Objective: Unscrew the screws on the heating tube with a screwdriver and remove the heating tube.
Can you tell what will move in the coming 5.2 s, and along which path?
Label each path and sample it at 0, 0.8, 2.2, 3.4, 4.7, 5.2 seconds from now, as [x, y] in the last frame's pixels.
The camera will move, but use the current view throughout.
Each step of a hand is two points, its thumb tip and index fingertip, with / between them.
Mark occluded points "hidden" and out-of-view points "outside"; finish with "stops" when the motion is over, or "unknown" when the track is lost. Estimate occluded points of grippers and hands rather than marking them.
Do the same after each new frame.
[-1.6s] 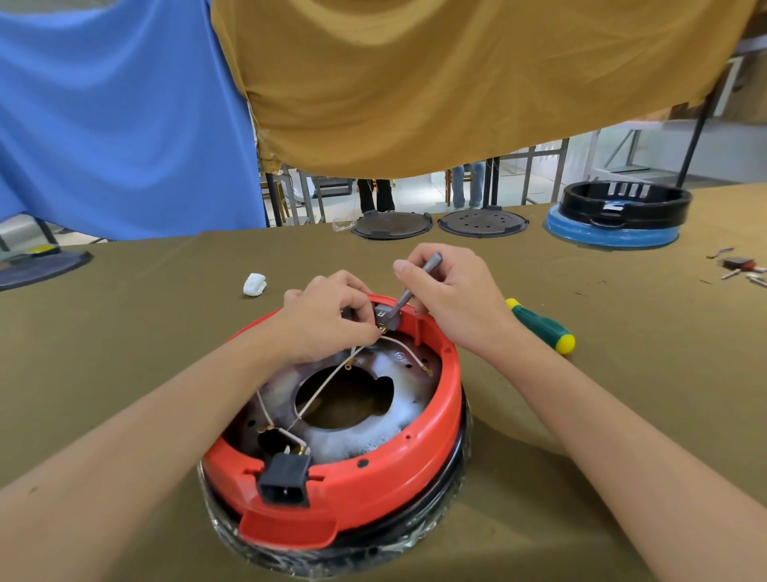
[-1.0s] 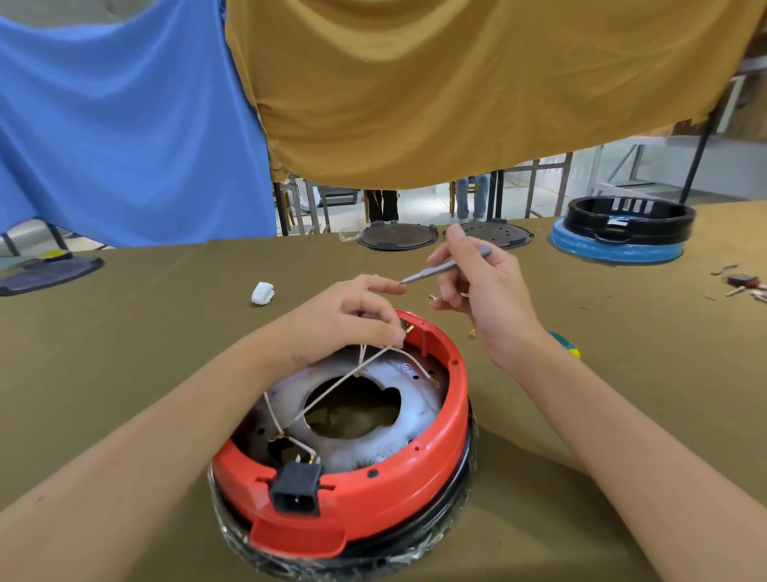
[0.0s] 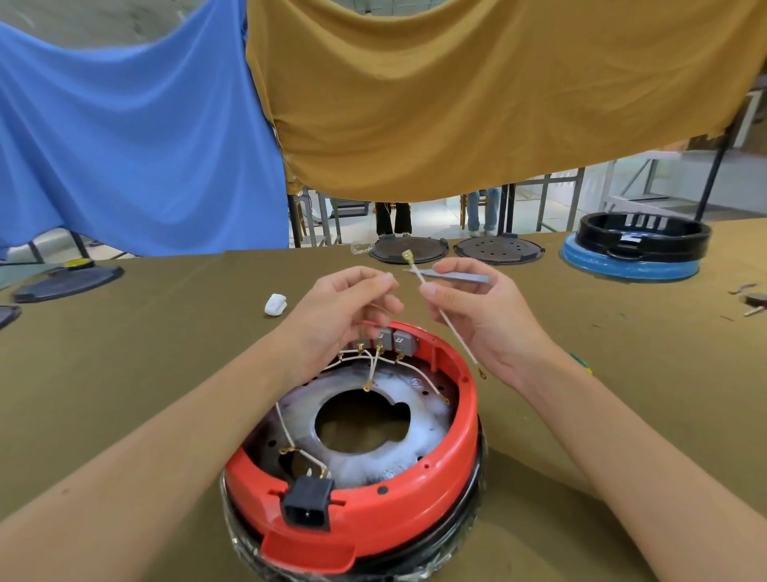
round red cooker base: [354, 450] [354, 450] [350, 457] [353, 457] [349, 466] [349, 466]
slim gray metal tool: [451, 276] [527, 282] [552, 300] hidden [429, 315] [421, 321]
long white wire with brass terminals: [445, 316] [515, 353] [515, 353] [515, 353] hidden hidden
green and yellow screwdriver: [578, 360] [578, 360] [544, 346] [537, 329] [558, 343] [558, 343]
left hand: [394, 282]/[395, 289] [359, 321]/[365, 311] [340, 332]/[361, 326] [341, 331]/[360, 324] [383, 348]/[376, 360] [386, 358]/[380, 371]
right hand: [424, 294]/[432, 272] [497, 278]/[509, 273] [531, 334]/[538, 314] [514, 331]/[520, 309] [418, 296]/[420, 318] [403, 313]/[412, 329]

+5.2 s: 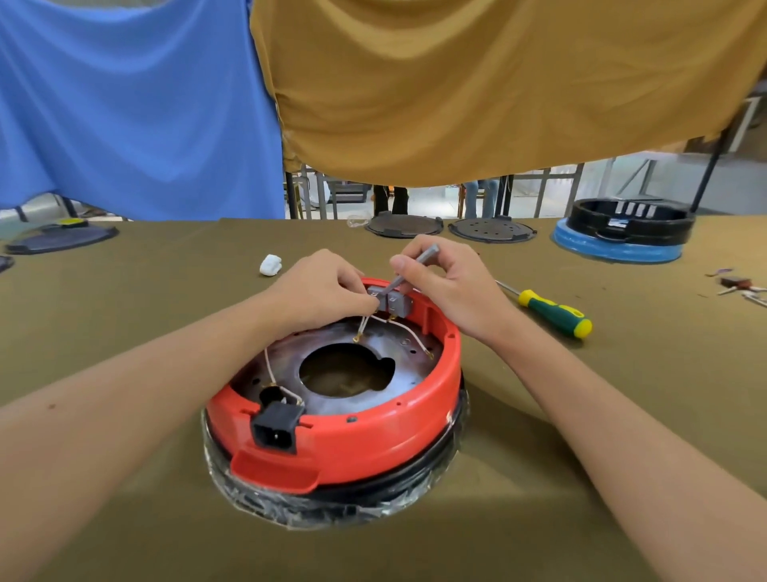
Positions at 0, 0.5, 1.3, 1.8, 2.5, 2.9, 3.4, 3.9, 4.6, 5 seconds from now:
right hand: [394, 261]/[402, 278] [389, 261]/[398, 277] [384, 262]/[395, 277] [386, 246]/[396, 269] stops

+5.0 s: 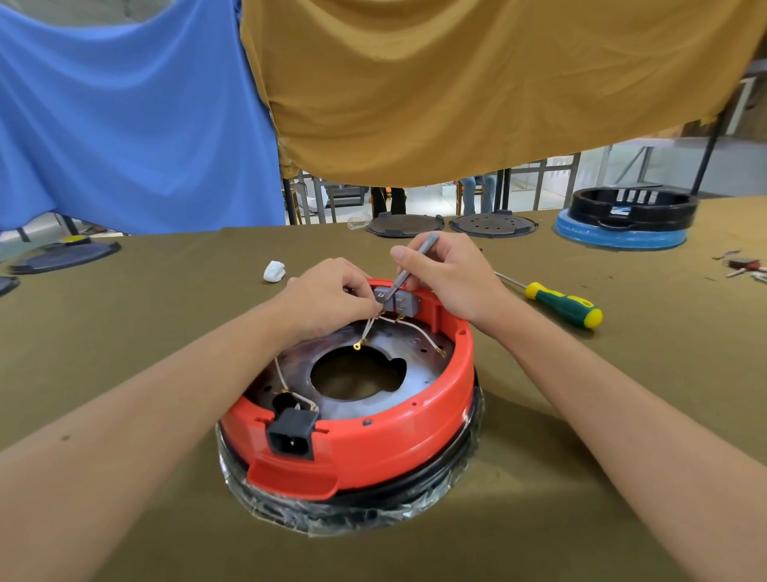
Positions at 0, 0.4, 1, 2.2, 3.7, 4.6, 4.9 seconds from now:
slim gray metal tool: [410, 268] [410, 270] [429, 234] [487, 237] [378, 253] [381, 258] [380, 259]
white wire with brass terminals: [369, 325] [369, 326] [376, 307] [491, 314] hidden hidden hidden
left hand: [383, 306]/[374, 320] [382, 308]/[374, 321] [392, 286]/[390, 296] [318, 290]/[341, 285] [362, 308]/[365, 304] [357, 304]/[354, 287] [354, 304]/[361, 305]
right hand: [394, 248]/[403, 268] [394, 251]/[403, 276] [426, 215]/[412, 237] [469, 244]/[461, 245] [360, 237]/[373, 259] [364, 244]/[375, 263] [364, 248]/[371, 264]

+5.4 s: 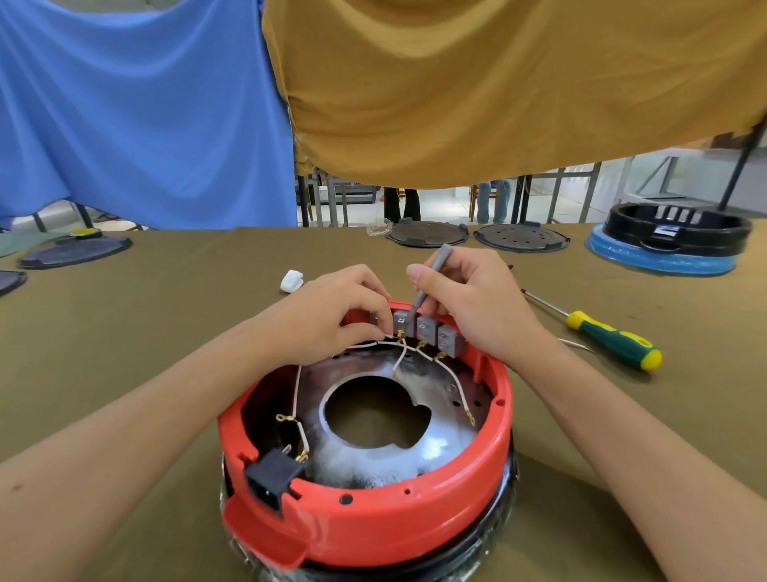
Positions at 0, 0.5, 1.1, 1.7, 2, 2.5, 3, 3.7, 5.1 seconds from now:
round red cooker base: [367, 434] [367, 434] [367, 434] [367, 434] [367, 434] [367, 434] [367, 434] [367, 434] [342, 448]
short white wire with brass terminals: [404, 348] [405, 347] [403, 347] [403, 346] [402, 346] [401, 347] [401, 347] [393, 347] [394, 364]

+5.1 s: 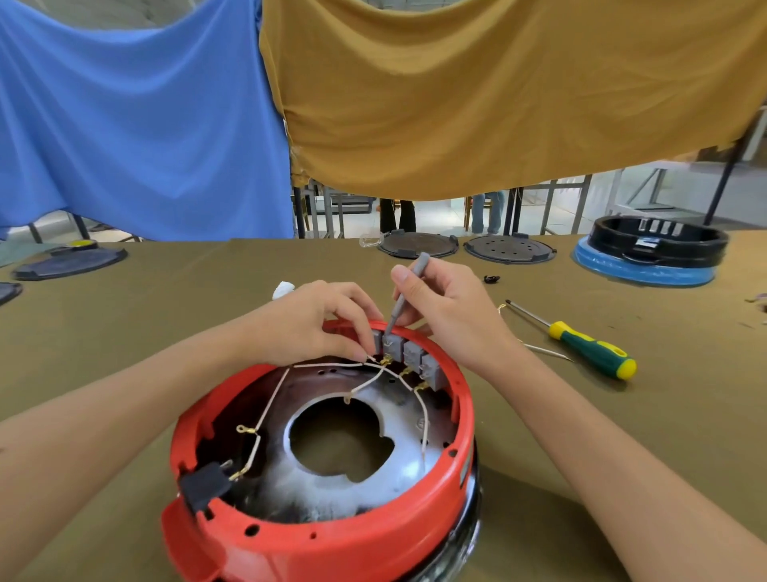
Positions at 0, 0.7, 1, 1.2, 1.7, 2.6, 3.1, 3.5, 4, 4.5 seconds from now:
slim gray metal tool: [406, 293] [392, 305] [384, 316] [384, 315] [389, 312] [394, 308] [397, 304] [393, 312] [401, 298] [403, 270]
short white wire with brass terminals: [379, 373] [381, 380] [381, 379] [382, 378] [383, 378] [389, 379] [390, 382] [385, 381] [370, 330] [366, 299]
left hand: [369, 358]/[374, 354] [368, 358]/[371, 323] [368, 357]/[369, 323] [369, 358]/[370, 325] [367, 359]/[375, 324] [369, 364]/[362, 358] [366, 368]/[367, 364] [364, 368]/[366, 370] [362, 348]/[359, 347] [361, 306]/[363, 305]
right hand: [394, 265]/[397, 298] [377, 285]/[385, 311] [364, 302]/[375, 319] [364, 305]/[374, 321] [376, 292]/[382, 314] [379, 287]/[385, 313] [379, 289]/[384, 316] [374, 295]/[384, 322] [389, 274]/[388, 307] [368, 303]/[383, 287]

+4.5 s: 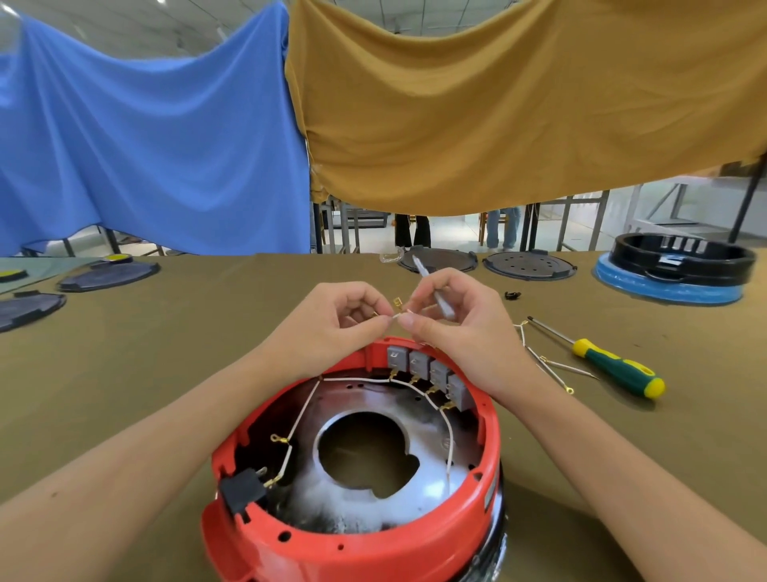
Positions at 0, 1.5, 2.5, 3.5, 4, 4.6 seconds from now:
round red cooker base: [357, 470] [357, 470] [356, 471] [389, 469] stops
slim gray metal tool: [434, 288] [445, 287] [543, 260] [434, 321] [437, 321] [426, 330]
short white wire with brass terminals: [397, 314] [407, 316] [503, 353] hidden hidden hidden
left hand: [392, 321]/[393, 321] [391, 316]/[395, 324] [382, 337]/[393, 331] [378, 342]/[380, 340] [384, 381]/[383, 383] [398, 378]/[394, 385]
right hand: [400, 318]/[414, 303] [420, 310]/[441, 304] [526, 263]/[511, 262] [423, 308]/[431, 319] [433, 291]/[430, 318] [413, 321]/[415, 335]

